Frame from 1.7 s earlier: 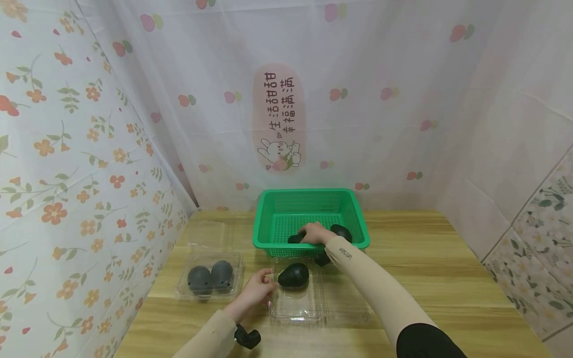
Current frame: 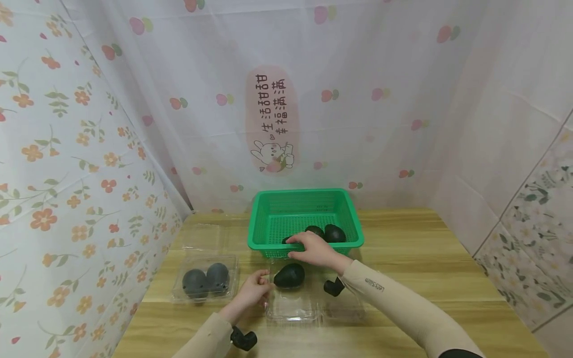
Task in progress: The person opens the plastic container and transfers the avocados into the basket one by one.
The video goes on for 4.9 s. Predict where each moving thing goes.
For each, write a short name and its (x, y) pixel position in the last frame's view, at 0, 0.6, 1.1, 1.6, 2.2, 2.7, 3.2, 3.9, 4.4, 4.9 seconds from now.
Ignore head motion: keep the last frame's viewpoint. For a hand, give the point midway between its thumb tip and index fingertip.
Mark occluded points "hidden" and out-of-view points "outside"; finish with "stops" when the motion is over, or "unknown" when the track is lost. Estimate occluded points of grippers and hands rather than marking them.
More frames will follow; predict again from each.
dark avocado: (290, 276) (288, 276) (286, 277) (286, 278) (286, 281) (286, 282) (285, 282) (285, 275) (288, 268) (291, 262)
right hand: (290, 250) (287, 273) (283, 280) (284, 282) (285, 287) (286, 287) (284, 287) (283, 280) (285, 271) (288, 266)

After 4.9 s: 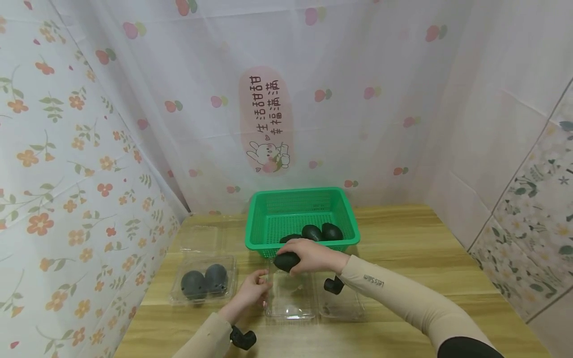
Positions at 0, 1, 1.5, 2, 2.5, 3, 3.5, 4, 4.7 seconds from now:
dark avocado: (288, 261) (286, 241) (281, 233) (280, 225) (280, 223) (276, 223) (272, 227) (270, 230) (269, 233)
right hand: (285, 265) (283, 244) (279, 234) (277, 228) (277, 224) (274, 222) (270, 226) (269, 229) (268, 232)

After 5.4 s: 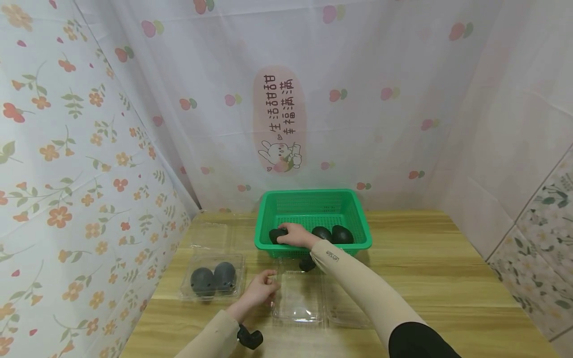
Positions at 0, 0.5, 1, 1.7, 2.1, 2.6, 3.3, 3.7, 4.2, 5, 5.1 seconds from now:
left hand: (282, 280) (282, 280) (282, 280) (283, 280) (283, 280) (275, 278) (234, 262) (224, 265) (223, 270) (224, 269) unknown
right hand: (280, 234) (278, 237) (280, 238) (281, 239) (287, 234) (308, 256) (334, 278) (329, 283) (327, 286) (331, 285) (332, 285)

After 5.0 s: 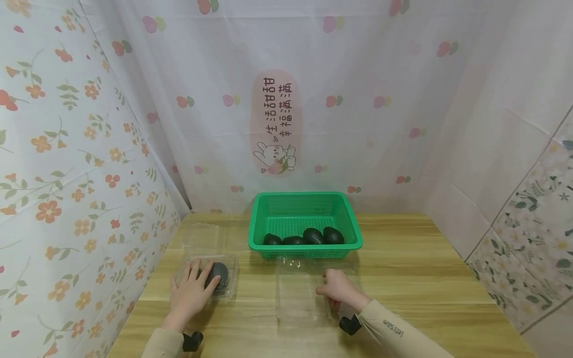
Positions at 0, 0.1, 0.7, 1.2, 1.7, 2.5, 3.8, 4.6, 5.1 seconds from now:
open clear plastic clamshell container: (322, 293) (324, 294) (334, 291) (346, 292) (356, 293) (375, 292) (401, 286) (396, 268) (394, 263)
right hand: (324, 284) (325, 284) (336, 284) (347, 283) (358, 285) (378, 283) (406, 277) (403, 259) (400, 256)

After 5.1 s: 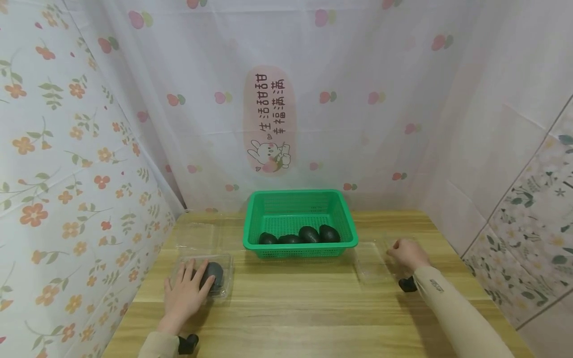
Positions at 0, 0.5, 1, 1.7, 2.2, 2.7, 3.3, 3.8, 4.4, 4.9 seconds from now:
open clear plastic clamshell container: (390, 261) (393, 261) (394, 261) (386, 247) (382, 242) (382, 242) (386, 243) stops
closed clear plastic container with two avocados: (201, 278) (201, 278) (201, 278) (201, 278) (201, 278) (201, 278) (205, 279) (210, 282) (220, 285) (231, 288)
right hand: (396, 254) (401, 259) (402, 261) (394, 245) (391, 240) (391, 242) (393, 230) (363, 226) (293, 270) unknown

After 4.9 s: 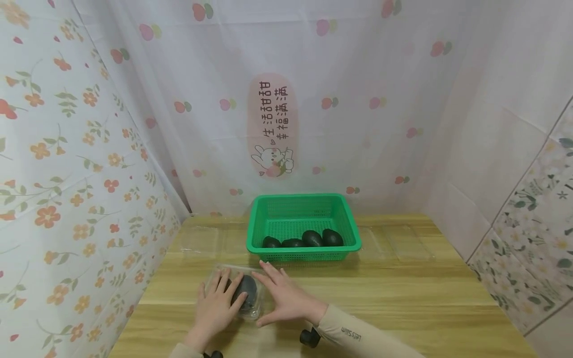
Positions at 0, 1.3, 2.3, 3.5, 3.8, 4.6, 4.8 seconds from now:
closed clear plastic container with two avocados: (235, 290) (264, 296) (296, 294) (299, 296) (299, 295) (303, 291) (305, 291)
left hand: (247, 285) (273, 294) (265, 287) (279, 292) (278, 291) (281, 295) (283, 295)

